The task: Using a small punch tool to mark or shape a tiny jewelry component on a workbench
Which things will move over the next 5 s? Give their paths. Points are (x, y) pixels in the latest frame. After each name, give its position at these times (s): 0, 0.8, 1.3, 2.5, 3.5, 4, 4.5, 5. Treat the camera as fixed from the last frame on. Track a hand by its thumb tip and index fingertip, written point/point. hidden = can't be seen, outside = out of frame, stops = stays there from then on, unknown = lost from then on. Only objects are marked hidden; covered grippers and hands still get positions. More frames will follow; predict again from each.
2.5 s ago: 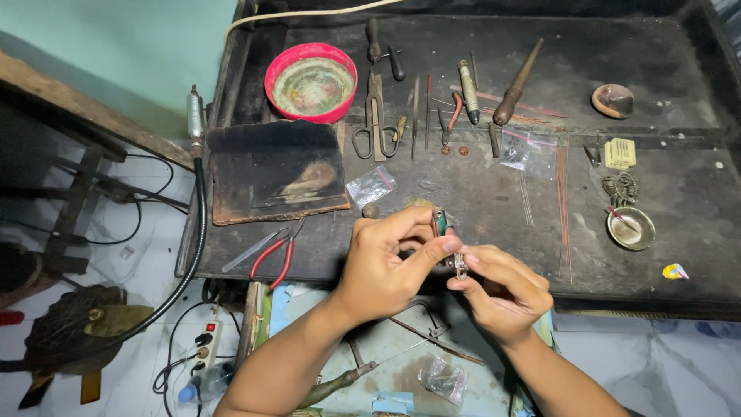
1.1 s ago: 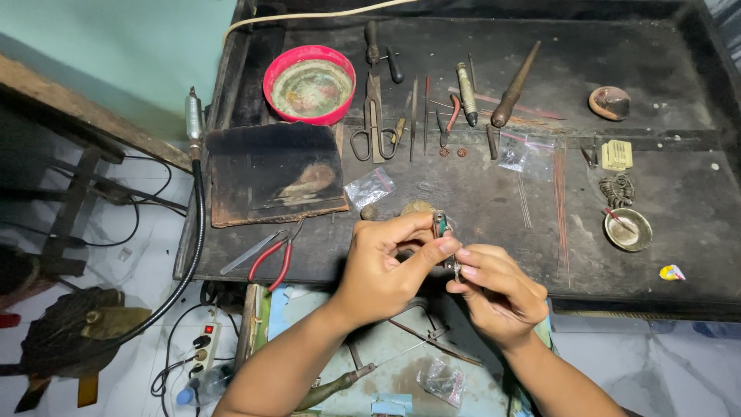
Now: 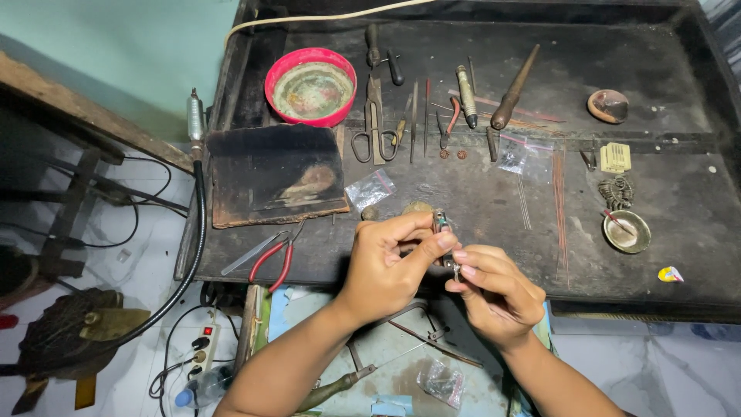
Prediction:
metal nail clipper with green lever: (443, 235) (396, 330) (400, 334) (458, 254) (456, 252) (452, 249) (448, 247) (447, 244)
ornate silver ring: (456, 270) (477, 255) (482, 279) (489, 292) (480, 284) (473, 279) (463, 282) (461, 277)
left hand: (452, 237)/(443, 250) (409, 356)/(393, 337) (409, 356)/(412, 320) (461, 263)/(452, 232) (466, 268)/(453, 231) (465, 258)/(450, 242) (454, 250)/(446, 231) (450, 245)/(445, 225)
right hand: (450, 283)/(467, 274) (471, 271)/(491, 260) (476, 293)/(501, 285) (483, 315)/(507, 298) (480, 308)/(491, 289) (474, 301)/(485, 283) (461, 297)/(470, 283) (458, 291)/(468, 278)

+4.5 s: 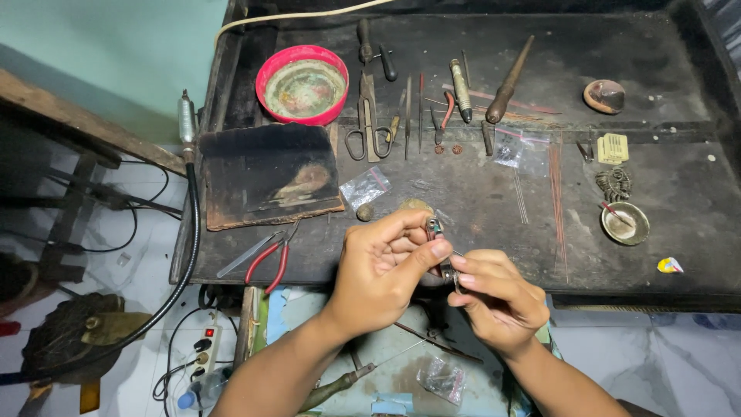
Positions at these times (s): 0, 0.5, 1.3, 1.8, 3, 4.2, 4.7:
metal nail clipper with green lever: (440, 246) (439, 243) (440, 245) (441, 246) (459, 270) (453, 248) (449, 248)
ornate silver ring: (457, 280) (455, 275) (457, 275) (458, 276) (489, 280) (474, 283) (468, 283)
left hand: (446, 249)/(438, 230) (442, 243)/(437, 223) (443, 245)/(436, 231) (445, 246)/(437, 232) (449, 289)/(465, 251) (460, 267)/(453, 231) (458, 263)/(447, 232)
right hand: (455, 296)/(464, 281) (452, 290)/(462, 276) (455, 288)/(465, 276) (455, 289)/(466, 278) (487, 295)/(508, 285) (472, 303)/(490, 288) (467, 302)/(482, 285)

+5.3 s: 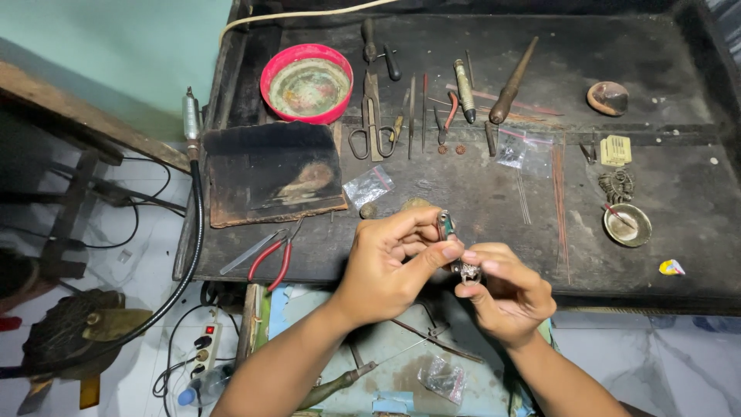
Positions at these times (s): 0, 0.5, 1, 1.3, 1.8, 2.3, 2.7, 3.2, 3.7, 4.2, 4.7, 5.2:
metal nail clipper with green lever: (449, 239) (425, 205) (435, 209) (434, 211) (433, 212) (436, 220) (433, 227) stops
ornate silver ring: (470, 272) (445, 238) (456, 247) (454, 249) (450, 247) (453, 254) (451, 259) (453, 259) stops
left hand: (454, 250)/(447, 224) (431, 208)/(426, 193) (442, 214)/(437, 200) (438, 213)/(435, 202) (436, 207)/(435, 198) (437, 217)/(437, 205) (436, 225)/(433, 214) (436, 225)/(436, 216) (440, 234)/(438, 217) (442, 236)/(439, 216) (442, 235)/(438, 219) (445, 235)/(443, 214)
right hand: (465, 289)/(488, 266) (442, 255)/(462, 240) (451, 265)/(472, 250) (446, 267)/(469, 252) (442, 263)/(460, 251) (447, 269)/(462, 258) (440, 274)/(460, 266) (445, 275)/(462, 266) (450, 283)/(470, 265) (449, 281)/(467, 266) (448, 278)/(463, 264) (448, 274)/(465, 261)

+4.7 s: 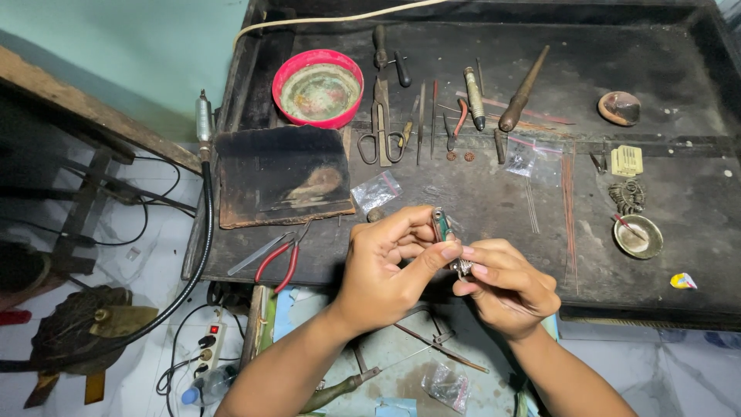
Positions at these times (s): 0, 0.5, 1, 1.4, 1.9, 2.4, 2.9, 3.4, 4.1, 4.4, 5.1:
left hand: (452, 244)/(448, 228) (455, 244)/(453, 223) (451, 245)/(452, 222) (451, 243)/(454, 220) (452, 245)/(451, 224) (449, 243)/(447, 231) (444, 232)/(443, 224) (445, 231)/(445, 225) (446, 234)/(445, 229) (450, 236)/(449, 228) (452, 243)/(450, 227)

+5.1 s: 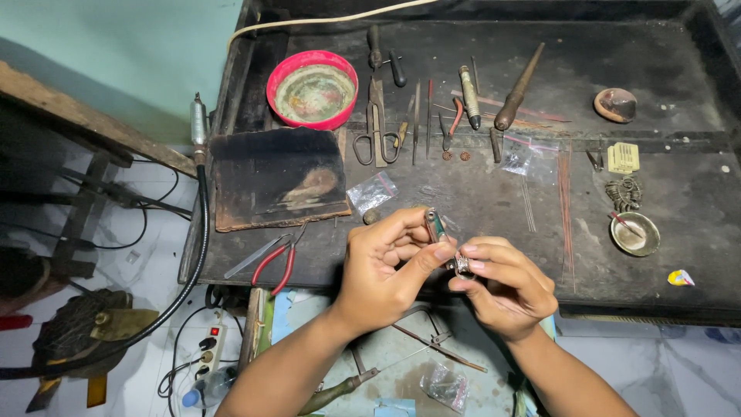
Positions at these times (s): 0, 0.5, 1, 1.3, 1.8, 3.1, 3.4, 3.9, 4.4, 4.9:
left hand: (445, 245)/(443, 229) (445, 243)/(443, 230) (441, 240)/(441, 231) (436, 233)/(437, 227) (441, 233)/(441, 226) (449, 236)/(442, 225) (437, 232)/(437, 227) (440, 230)/(439, 228) (442, 236)/(440, 227) (441, 237)/(440, 229)
right hand: (450, 282)/(471, 267) (449, 279)/(468, 269) (446, 282)/(463, 270) (444, 282)/(459, 276) (451, 273)/(459, 276) (448, 270)/(460, 270) (445, 275)/(457, 273) (446, 276)/(455, 275) (447, 282)/(463, 274) (448, 281)/(462, 273)

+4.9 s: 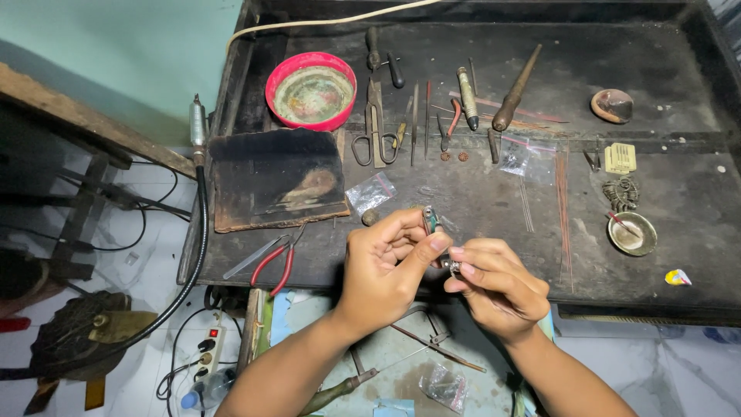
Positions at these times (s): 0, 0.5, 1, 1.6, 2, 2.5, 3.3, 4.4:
left hand: (439, 236)/(438, 229) (438, 231)/(439, 229) (439, 231)/(440, 227) (441, 240)/(436, 210) (444, 246)/(434, 215) (447, 247)/(437, 219) (448, 247)/(434, 220) (446, 246)/(437, 230)
right hand: (446, 281)/(460, 273) (445, 276)/(455, 272) (447, 277)/(456, 273) (460, 290)/(480, 276) (462, 286)/(478, 265) (458, 282)/(474, 264) (457, 280)/(468, 262) (449, 286)/(466, 271)

